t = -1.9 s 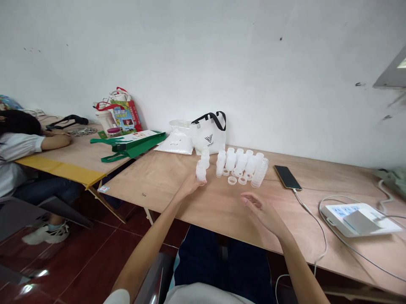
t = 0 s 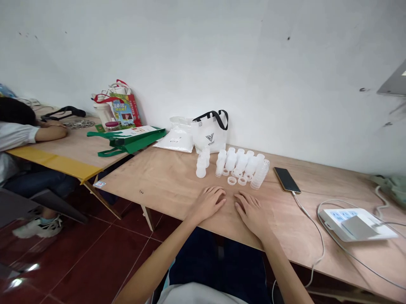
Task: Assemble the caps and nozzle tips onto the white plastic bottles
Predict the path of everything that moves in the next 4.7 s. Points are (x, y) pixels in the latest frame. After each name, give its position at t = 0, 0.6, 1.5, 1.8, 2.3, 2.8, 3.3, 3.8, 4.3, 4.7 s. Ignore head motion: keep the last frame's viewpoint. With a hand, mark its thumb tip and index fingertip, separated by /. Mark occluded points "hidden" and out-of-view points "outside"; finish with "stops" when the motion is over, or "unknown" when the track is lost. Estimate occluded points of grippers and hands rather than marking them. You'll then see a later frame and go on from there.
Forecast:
clear nozzle tip: hidden hidden hidden hidden hidden hidden (231, 180) (220, 192) (220, 197) (218, 197)
left hand: (226, 200)/(227, 197) (226, 200)/(227, 197) (218, 188)/(217, 181) (224, 171)/(219, 159) (223, 167)/(223, 161) (223, 165)/(223, 158) (232, 182)/(232, 176) (225, 193)/(225, 191) (226, 200)/(223, 197) (226, 198)/(223, 197)

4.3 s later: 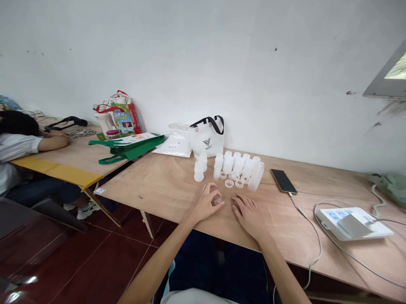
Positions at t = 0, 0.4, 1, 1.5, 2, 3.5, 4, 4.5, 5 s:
white screw ring: (229, 183) (229, 183) (228, 184) (225, 205) stops
white screw ring: (239, 184) (239, 184) (238, 183) (227, 196) (225, 193) stops
pair of white plastic bottles: hidden hidden hidden hidden hidden (245, 164) (242, 201) stops
clear plastic cap: hidden hidden hidden hidden hidden (259, 196) (259, 197) (258, 213) (257, 214)
left hand: (223, 203)/(220, 200) (223, 201)/(220, 201) (224, 204)/(223, 199) (229, 215)/(222, 202) (227, 178)/(225, 172) (251, 172)/(246, 170) (246, 207)/(244, 205) (244, 216)/(244, 208) (218, 183)/(208, 196)
right hand: (234, 206)/(231, 200) (234, 205)/(231, 199) (235, 192)/(231, 182) (240, 203)/(228, 200) (255, 172)/(264, 162) (257, 199)/(262, 191) (255, 199)/(259, 191) (256, 218)/(260, 207) (270, 215)/(271, 230)

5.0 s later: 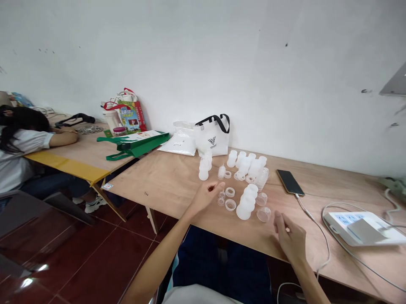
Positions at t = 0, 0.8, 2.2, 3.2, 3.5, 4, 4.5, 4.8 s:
left hand: (224, 182)/(213, 194) (217, 191)/(209, 198) (218, 192)/(210, 200) (231, 210)/(232, 206) (229, 204)/(229, 204) (226, 200)/(229, 201) (223, 200)/(227, 191) (229, 205)/(233, 200)
right hand: (276, 216)/(278, 231) (272, 208)/(268, 210) (271, 209)/(266, 205) (287, 202)/(284, 200) (243, 227)/(236, 224) (243, 217)/(238, 215) (256, 213)/(259, 222) (250, 222)/(260, 233)

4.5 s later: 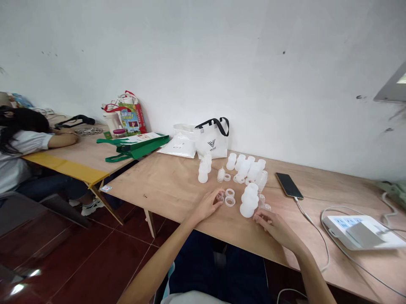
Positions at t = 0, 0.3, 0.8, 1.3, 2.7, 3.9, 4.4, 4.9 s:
white screw ring: (230, 201) (231, 203) (229, 206) (225, 212) (227, 210) stops
clear nozzle tip: (219, 198) (219, 200) (219, 205) (217, 204) (220, 203) (226, 209) stops
left hand: (222, 203)/(226, 193) (228, 208)/(232, 203) (227, 213)/(227, 212) (220, 211)/(225, 208) (230, 211)/(226, 205) (233, 211)/(230, 212) (234, 209)/(229, 212) (235, 207)/(230, 210)
right hand: (255, 216)/(258, 225) (249, 225)/(260, 237) (230, 217)/(229, 219) (226, 219)/(224, 216) (229, 218)/(227, 219) (229, 219)/(228, 211) (229, 220)/(227, 212) (229, 218)/(228, 208)

